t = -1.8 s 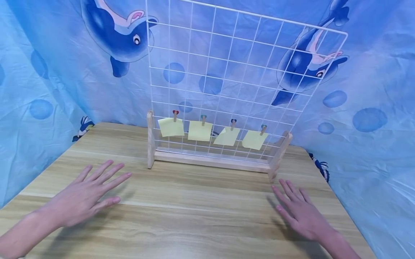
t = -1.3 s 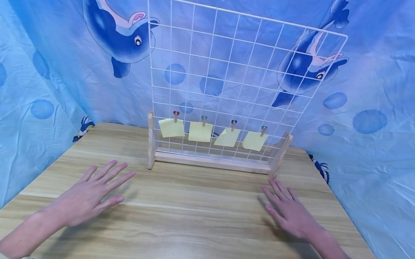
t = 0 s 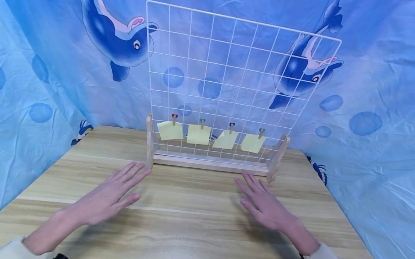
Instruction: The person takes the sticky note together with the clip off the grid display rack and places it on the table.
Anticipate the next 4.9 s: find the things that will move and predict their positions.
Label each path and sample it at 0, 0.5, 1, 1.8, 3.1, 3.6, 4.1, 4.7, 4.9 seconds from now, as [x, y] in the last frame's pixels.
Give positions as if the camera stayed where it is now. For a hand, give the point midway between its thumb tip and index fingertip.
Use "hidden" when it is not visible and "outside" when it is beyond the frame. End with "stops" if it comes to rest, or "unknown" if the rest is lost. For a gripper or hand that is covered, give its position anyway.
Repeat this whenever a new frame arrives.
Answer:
left hand: [136, 185] [141, 183] [146, 177] [149, 158] [148, 145] [155, 142] [154, 139] stops

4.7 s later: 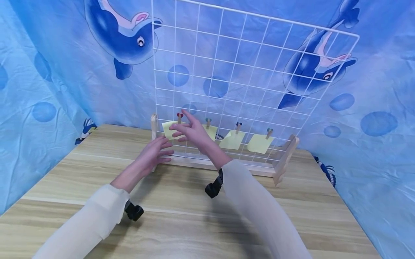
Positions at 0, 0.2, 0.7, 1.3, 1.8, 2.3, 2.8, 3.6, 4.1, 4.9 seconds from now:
right hand: [173, 116] [171, 115] [171, 116] [171, 118] [171, 117] [172, 117] [172, 116] [173, 115] [175, 115] [184, 119]

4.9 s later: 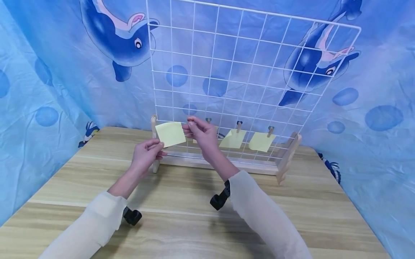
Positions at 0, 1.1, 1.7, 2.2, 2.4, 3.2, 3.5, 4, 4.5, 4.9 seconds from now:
yellow sticky note: [171, 135] [169, 145] [163, 148] [158, 153] [155, 156] [141, 168] [136, 171] [127, 176] [125, 184] [126, 186]
wooden clip with red heart: hidden [219, 138] [232, 143] [244, 149] [248, 154] [269, 171] [276, 177] [290, 185] [301, 193] [303, 198]
left hand: [158, 143] [151, 153] [142, 156] [135, 160] [130, 163] [114, 173] [108, 175] [100, 180] [96, 186] [97, 189]
right hand: [183, 120] [216, 136] [228, 143] [239, 148] [243, 154] [266, 171] [274, 179] [287, 185] [300, 192] [302, 195]

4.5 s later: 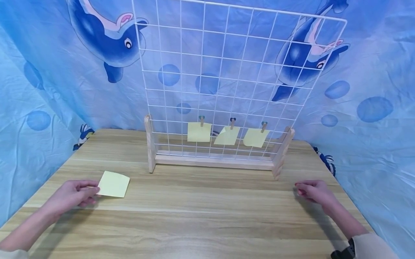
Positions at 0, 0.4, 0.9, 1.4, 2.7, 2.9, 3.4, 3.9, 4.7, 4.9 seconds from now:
left hand: [91, 188] [92, 191] [92, 191] [91, 186] [120, 179] [127, 177] [142, 173] [158, 166] [177, 155] [180, 154]
right hand: [295, 186] [298, 189] [296, 189] [296, 186] [269, 180] [265, 179] [253, 176] [238, 170] [216, 155] [212, 149]

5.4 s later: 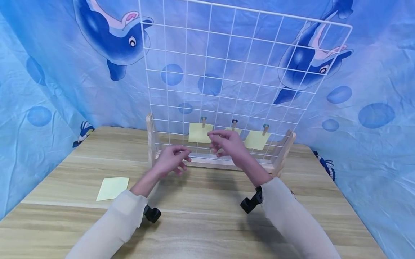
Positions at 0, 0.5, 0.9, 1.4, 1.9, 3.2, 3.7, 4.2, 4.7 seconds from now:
yellow sticky note: [200, 133] [200, 133] [200, 133] [200, 133] [198, 133] [199, 133] [199, 135] [196, 139] [192, 145]
wooden clip with green heart: [204, 121] [204, 121] [204, 121] [204, 121] [203, 118] [205, 117] [206, 118] [207, 124] [211, 133]
left hand: [187, 152] [187, 144] [188, 141] [190, 140] [190, 140] [191, 141] [190, 143] [186, 147] [178, 153]
right hand: [205, 135] [203, 122] [199, 118] [199, 117] [199, 117] [200, 115] [200, 117] [201, 123] [209, 132]

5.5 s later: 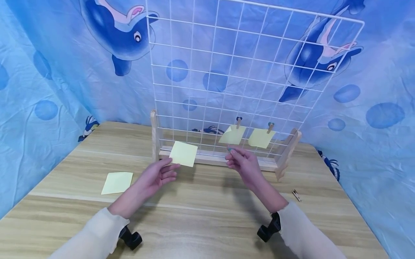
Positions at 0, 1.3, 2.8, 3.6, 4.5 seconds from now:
yellow sticky note: [184, 154] [154, 177] [145, 185] stops
wooden clip with green heart: [230, 151] [261, 177] [293, 206] [298, 208] [295, 209]
left hand: [167, 161] [138, 183] [124, 194] [122, 195] [120, 195]
right hand: [226, 151] [258, 178] [290, 205] [295, 207] [295, 203]

